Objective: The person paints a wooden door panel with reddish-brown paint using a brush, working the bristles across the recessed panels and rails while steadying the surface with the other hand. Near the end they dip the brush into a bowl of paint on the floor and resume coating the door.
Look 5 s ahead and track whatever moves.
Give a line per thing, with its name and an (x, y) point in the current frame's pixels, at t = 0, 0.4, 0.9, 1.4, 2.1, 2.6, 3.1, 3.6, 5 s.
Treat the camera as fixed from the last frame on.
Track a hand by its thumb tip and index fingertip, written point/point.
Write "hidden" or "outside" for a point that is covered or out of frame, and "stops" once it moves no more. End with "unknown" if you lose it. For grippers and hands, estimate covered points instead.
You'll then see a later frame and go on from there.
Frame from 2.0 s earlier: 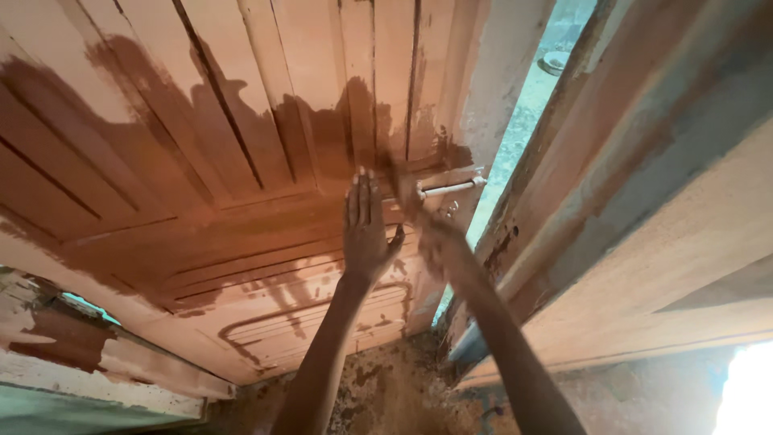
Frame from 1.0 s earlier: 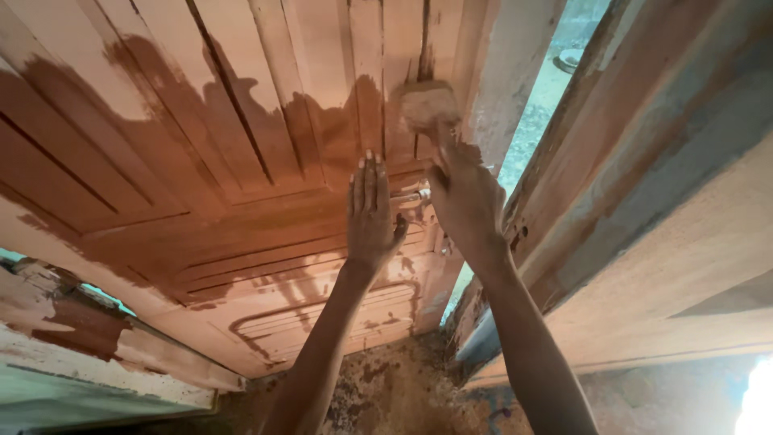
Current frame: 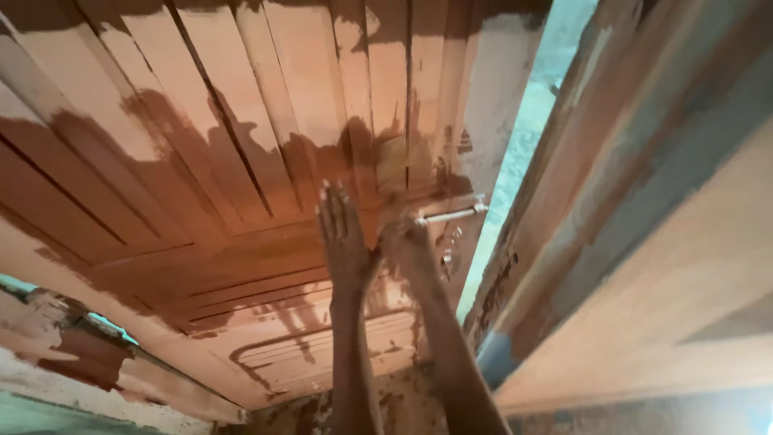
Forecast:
wide paintbrush with wooden handle: (396, 191) (449, 179) (353, 225) (440, 210) (445, 231) (417, 247) (405, 244) (488, 235) (425, 231)
left hand: (390, 225)/(340, 189) (403, 232)/(356, 193) (368, 244)/(333, 216) (380, 260)/(347, 233) (383, 272)/(354, 249) (386, 279)/(356, 253) (385, 272)/(352, 248) (390, 272)/(348, 252) (356, 276)/(314, 247)
right hand: (388, 225)/(392, 219) (455, 203)/(450, 179) (383, 267)/(377, 243) (419, 253)/(425, 230) (447, 265)/(453, 245) (453, 275)/(443, 276) (426, 264)/(415, 271) (479, 252)/(473, 253) (416, 259)/(429, 239)

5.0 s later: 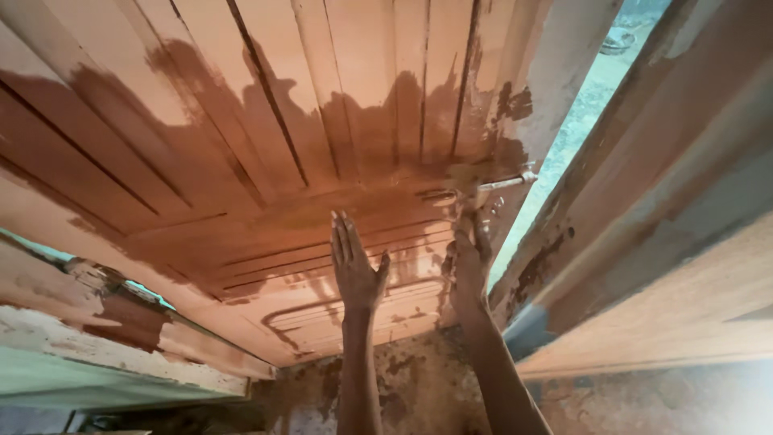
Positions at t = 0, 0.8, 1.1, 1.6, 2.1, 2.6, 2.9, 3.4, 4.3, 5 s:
wide paintbrush with wooden handle: (466, 199) (473, 176) (462, 206) (480, 80) (478, 31) (454, 196) (467, 50) (468, 90) (428, 151) (425, 113)
left hand: (390, 246)/(347, 216) (425, 233)/(384, 192) (453, 216)/(425, 158) (433, 164)/(418, 90) (415, 162)/(410, 81) (429, 163)/(403, 88) (402, 149)/(402, 77) (403, 143)/(405, 71) (399, 176)/(362, 103) (393, 182)/(356, 111)
right hand: (457, 230)/(469, 208) (473, 229)/(480, 195) (473, 247)/(467, 212) (491, 149)/(494, 81) (486, 106)/(493, 40) (475, 220)/(447, 194) (475, 104)/(478, 55) (484, 144)/(482, 82) (444, 176)/(438, 166) (432, 171)/(427, 134)

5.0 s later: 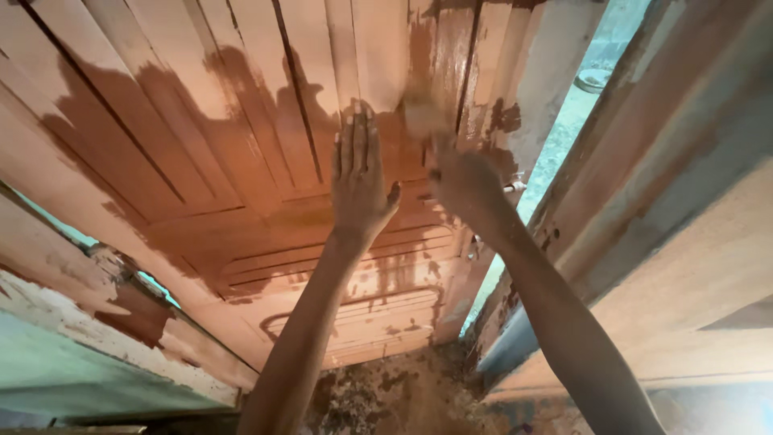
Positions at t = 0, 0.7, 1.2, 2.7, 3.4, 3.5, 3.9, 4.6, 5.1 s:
wide paintbrush with wooden handle: (429, 123) (450, 42) (417, 218) (422, 44) (413, 221) (418, 208) (445, 58) (420, 222) (409, 146)
left hand: (398, 184)/(369, 118) (406, 189)/(379, 126) (408, 197)/(378, 138) (387, 194)/(360, 135) (391, 198)/(358, 146) (389, 201)/(360, 146) (397, 199)/(366, 141) (393, 192)/(360, 142) (374, 189)/(339, 141)
right hand: (433, 174)/(430, 142) (445, 79)/(458, 32) (414, 240)/(414, 220) (406, 54)/(410, 49) (427, 244)/(424, 238) (430, 222)/(426, 220) (468, 81)/(463, 68) (441, 235)/(434, 240) (455, 171)/(433, 150)

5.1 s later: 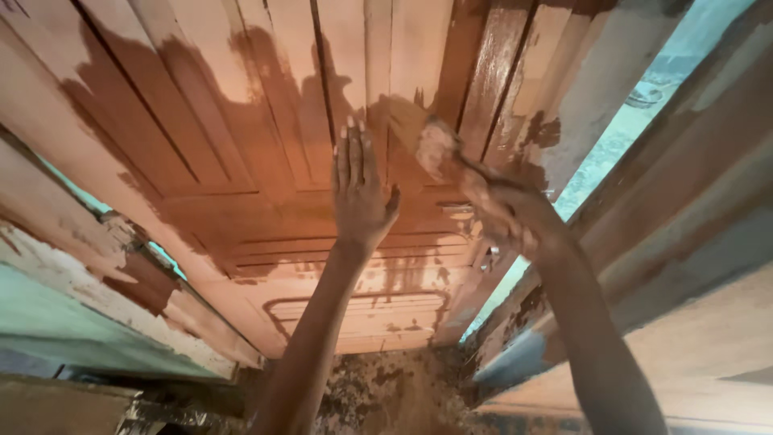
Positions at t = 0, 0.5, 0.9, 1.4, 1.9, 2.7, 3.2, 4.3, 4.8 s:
wide paintbrush with wooden handle: (437, 147) (458, 122) (472, 112) (429, 177) (460, 72) (480, 51) (357, 242) (495, 229) (362, 249)
left hand: (394, 187)/(364, 133) (398, 182)/(365, 132) (400, 183)/(373, 121) (402, 195)/(381, 141) (420, 186)/(391, 126) (415, 210)/(368, 155) (331, 251)/(317, 214) (369, 259)/(338, 229) (366, 267)/(333, 234)
right hand: (482, 181)/(462, 155) (499, 151)/(482, 141) (509, 132)/(500, 112) (435, 221)/(439, 187) (452, 145)/(470, 91) (465, 132)/(497, 101) (383, 274)/(376, 254) (484, 262)/(502, 242) (373, 292)/(380, 266)

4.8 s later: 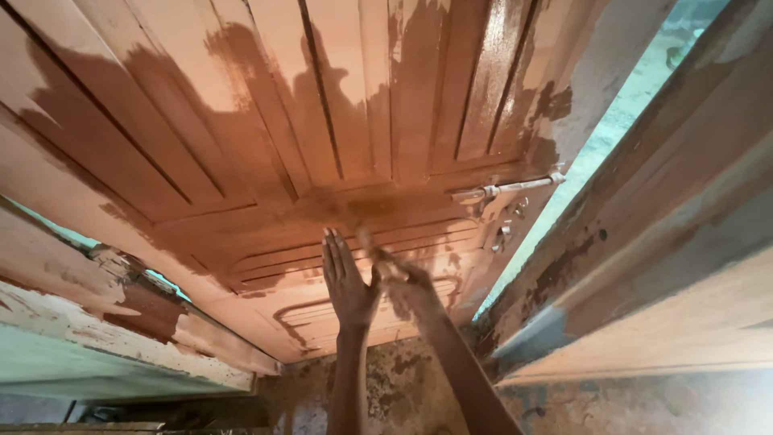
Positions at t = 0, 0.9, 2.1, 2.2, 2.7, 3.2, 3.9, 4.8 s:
wide paintbrush with wooden handle: (368, 245) (431, 221) (257, 271) (262, 277) (294, 245) (404, 242) (200, 301) (447, 239)
left hand: (375, 264)/(337, 235) (335, 277)/(288, 251) (253, 307)/(193, 281) (246, 301)/(189, 271) (235, 302)/(176, 276) (268, 294)/(223, 265) (202, 337)/(143, 311) (379, 284)/(351, 251)
right hand: (386, 289)/(389, 261) (427, 247)/(433, 226) (266, 301)/(272, 267) (277, 305)/(282, 273) (274, 279)/(284, 259) (403, 263)/(406, 249) (191, 328)/(203, 299) (451, 271)/(453, 241)

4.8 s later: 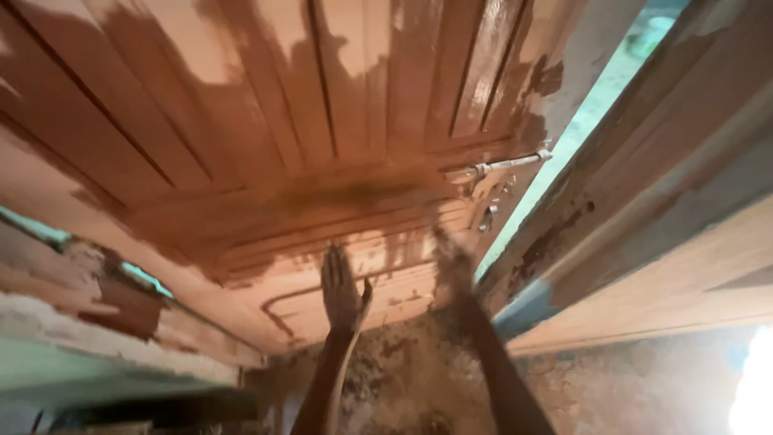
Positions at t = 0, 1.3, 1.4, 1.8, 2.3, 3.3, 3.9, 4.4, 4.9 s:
wide paintbrush with wooden handle: (435, 220) (513, 219) (510, 246) (476, 233) (493, 241) (476, 202) (397, 227) (422, 215) (418, 204)
left hand: (369, 267)/(340, 235) (454, 238)/(421, 202) (454, 239)/(423, 204) (460, 239)/(425, 206) (445, 240)/(415, 205) (432, 236)/(402, 203) (419, 245)/(382, 217) (405, 249)/(374, 220) (395, 258)/(373, 218)
right hand: (439, 251)/(440, 222) (498, 258)/(518, 231) (497, 251)/(515, 228) (490, 254)/(482, 229) (487, 247)/(511, 225) (504, 242)/(509, 263) (425, 264)/(418, 250) (413, 262)/(421, 236) (414, 241)/(424, 209)

